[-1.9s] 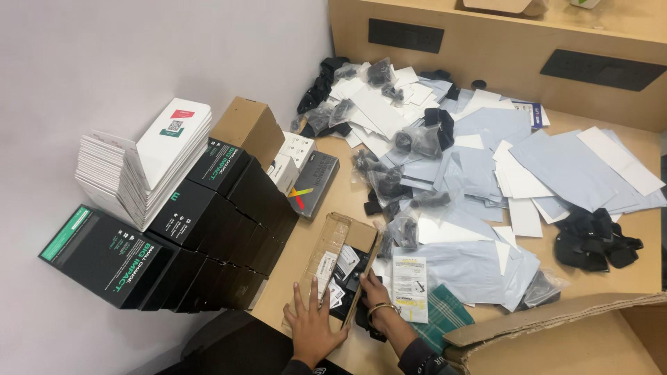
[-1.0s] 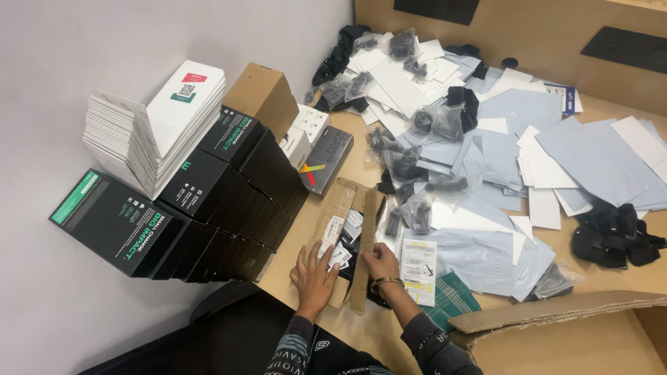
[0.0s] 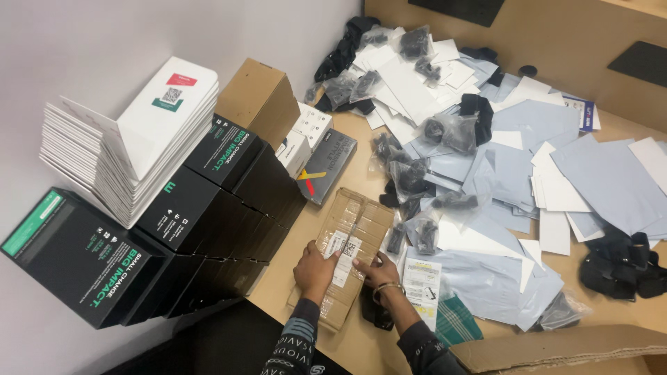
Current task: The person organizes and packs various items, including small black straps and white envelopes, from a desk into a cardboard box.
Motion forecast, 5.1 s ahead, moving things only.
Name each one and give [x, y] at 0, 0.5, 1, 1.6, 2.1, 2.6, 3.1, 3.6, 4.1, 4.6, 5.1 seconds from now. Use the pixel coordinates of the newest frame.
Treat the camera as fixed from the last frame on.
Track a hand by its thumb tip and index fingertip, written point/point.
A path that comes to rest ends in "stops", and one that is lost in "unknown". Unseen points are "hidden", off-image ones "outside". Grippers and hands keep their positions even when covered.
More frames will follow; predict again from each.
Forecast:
small taped cardboard box with labels: [345, 255] [371, 167] [354, 121] [360, 130] [344, 215] [288, 264] [293, 277] stops
large open cardboard box: [573, 354] [573, 354] [573, 354] [573, 354] [573, 354] [573, 354] [573, 354] outside outside outside outside
black elastic strap: [375, 308] [375, 308] [375, 308] [375, 308] [375, 308] [375, 308] [375, 308] [375, 308] [373, 278] [364, 297] outside
left hand: [339, 253]/[314, 244] [366, 164]/[338, 151] [353, 129]/[331, 106] [356, 132]/[335, 111] [339, 223]/[321, 201] [269, 304]/[244, 290] [356, 320]/[347, 292] [423, 339]/[429, 310] [396, 328]/[405, 308] [366, 337]/[362, 320] outside
right hand: [355, 261]/[368, 254] [375, 170]/[384, 172] [356, 129]/[375, 123] [366, 133]/[363, 135] [348, 228]/[363, 219] [307, 274]/[319, 265] [353, 281]/[363, 268] [460, 369]/[489, 358] outside outside outside

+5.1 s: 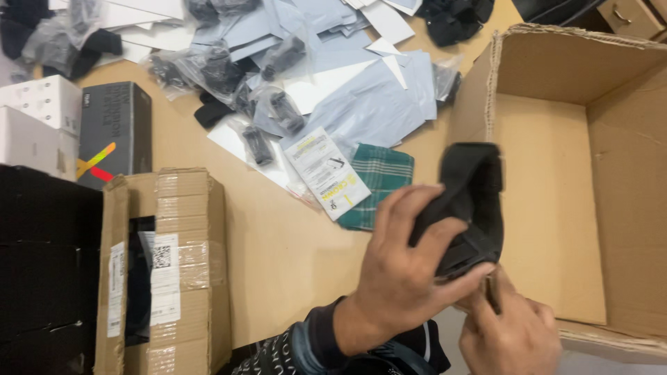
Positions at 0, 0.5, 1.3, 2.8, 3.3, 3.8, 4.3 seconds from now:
large open cardboard box: [552, 193] [571, 206] [515, 160] stops
black elastic strap: [466, 211] [493, 201] [541, 186] [541, 186] hidden hidden hidden
black elastic strap: [212, 110] [212, 110] [212, 110] [212, 110] [212, 110] [236, 100] [239, 103]
black part in clear plastic bag: [256, 145] [256, 145] [261, 165] hidden hidden hidden hidden
black part in clear plastic bag: [283, 110] [283, 110] [279, 128] [491, 158] hidden hidden hidden
black part in clear plastic bag: [283, 57] [283, 57] [283, 57] [283, 57] [283, 57] [308, 63] [300, 70]
left hand: [480, 265]/[452, 221] [508, 229]/[507, 174] [272, 172]/[239, 158] [330, 146]/[334, 134] [234, 107]/[208, 68] [230, 91]/[211, 56] [230, 80]/[214, 69]
right hand: [482, 311]/[467, 279] [459, 294]/[454, 261] [268, 147]/[275, 118] [346, 185]/[363, 157] [287, 64]/[276, 36] [288, 58]/[282, 42] [291, 46]/[291, 33]

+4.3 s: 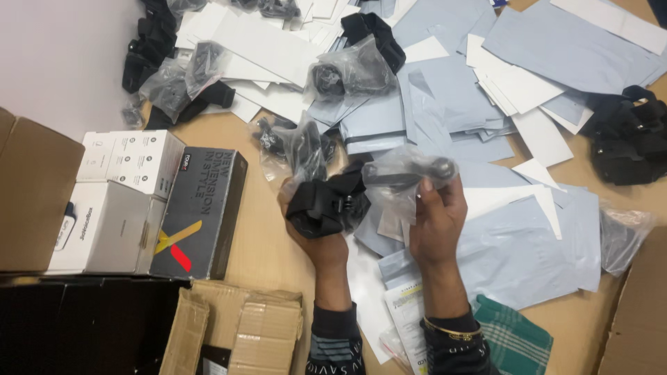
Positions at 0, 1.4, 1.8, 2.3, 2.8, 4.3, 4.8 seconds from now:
black elastic strap: [325, 204] [416, 209] [422, 268] [418, 231] [417, 229] outside outside
black part in clear plastic bag: [409, 179] [411, 165] [387, 213] [382, 200] [380, 200] outside outside
black part in clear plastic bag: hidden [342, 195] [356, 196] [372, 185] [372, 181] outside outside
black parts in clear plastic bag: [292, 144] [292, 144] [292, 144] [292, 144] [297, 143] outside outside
left hand: [330, 200]/[316, 187] [343, 201]/[323, 191] [353, 216]/[340, 199] [321, 175]/[277, 153] [332, 152]/[294, 145] outside outside
right hand: [427, 184]/[428, 163] [442, 202]/[426, 183] [445, 281]/[391, 175] [436, 236]/[385, 167] [430, 228]/[381, 164] outside outside

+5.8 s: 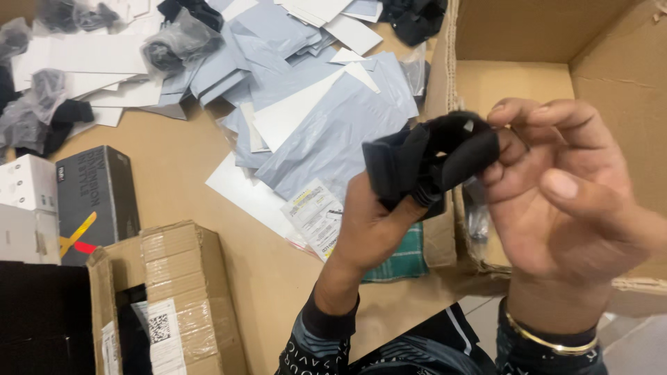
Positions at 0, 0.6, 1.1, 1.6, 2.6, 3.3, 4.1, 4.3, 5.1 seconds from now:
black elastic strap: [427, 159] [297, 173] [281, 154] [275, 167] [286, 168] [257, 172] [276, 127] [279, 121] [260, 137]
left hand: [442, 193]/[428, 149] [270, 169]/[291, 150] [277, 161]/[268, 135] [241, 148]/[235, 137] [279, 162]/[264, 140] [224, 160]/[228, 146] [280, 151]/[235, 121] [287, 143]/[242, 123] [252, 142]/[237, 138]
right hand: [545, 179]/[550, 138] [312, 174]/[315, 142] [298, 143]/[291, 119] [286, 172]/[275, 137] [304, 134]/[300, 123] [278, 177]/[271, 146] [276, 105]/[284, 72] [282, 103]/[289, 81] [266, 121]/[268, 108]

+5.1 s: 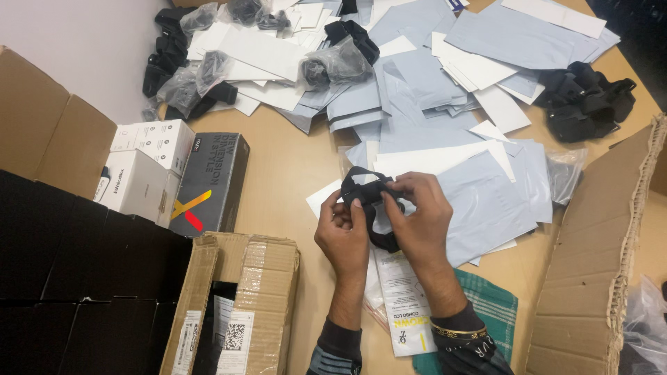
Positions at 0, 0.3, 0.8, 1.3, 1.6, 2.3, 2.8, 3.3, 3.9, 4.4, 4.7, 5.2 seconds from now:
black elastic strap: [370, 203] [361, 203] [366, 207] [368, 219] [367, 221] [365, 221] [359, 218] [360, 212] [362, 206] [369, 201] [364, 203] [368, 208]
left hand: [357, 202]/[343, 191] [358, 203]/[345, 187] [369, 208]/[332, 183] [378, 226]/[369, 200] [375, 226]/[368, 207] [366, 223]/[367, 214] [362, 217]/[354, 206] [357, 209]/[353, 202] [367, 208]/[359, 200] [361, 211]/[366, 196] [335, 206]/[357, 193] [359, 208]/[352, 195]
right hand: [385, 193]/[395, 183] [366, 211]/[366, 188] [383, 220]/[378, 192] [391, 223]/[378, 192] [395, 222]/[377, 198] [391, 206]/[381, 202] [395, 218]/[393, 196] [392, 204]/[406, 180] [374, 203]/[386, 198] [372, 205]/[384, 197] [375, 203]/[375, 193] [368, 213]/[369, 205]

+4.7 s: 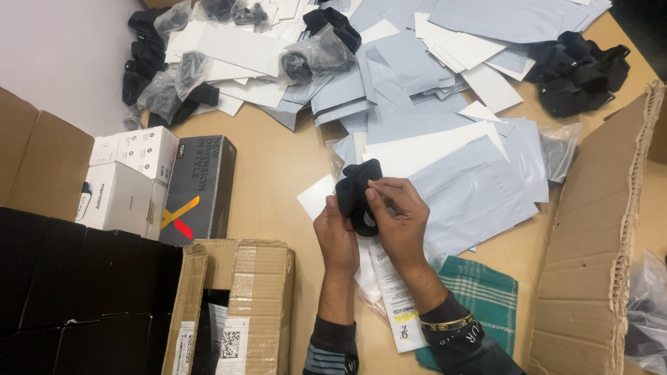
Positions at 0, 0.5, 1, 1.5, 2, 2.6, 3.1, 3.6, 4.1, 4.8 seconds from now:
black elastic strap: [359, 194] [362, 198] [357, 196] [369, 203] [370, 207] [336, 199] [365, 199] [514, 259] outside outside
white and yellow printed packet: [399, 298] [399, 298] [399, 298] [399, 298] [399, 298] [399, 298] [399, 298] [399, 298] [399, 298] [398, 270]
left hand: [329, 198]/[352, 183] [354, 199]/[346, 186] [344, 198]/[343, 185] [358, 200]/[358, 186] [360, 202]/[359, 188] [325, 192]/[323, 185] [352, 201]/[355, 198] [494, 250]/[499, 243] [489, 266]/[509, 240] [379, 260]/[366, 241]
right hand: [369, 193]/[369, 182] [363, 204]/[364, 195] [385, 191]/[371, 175] [379, 196]/[382, 173] [374, 198]/[379, 177] [365, 222]/[346, 202] [372, 210]/[370, 194] [538, 292]/[581, 280] [563, 358]/[619, 326] [400, 286]/[418, 243]

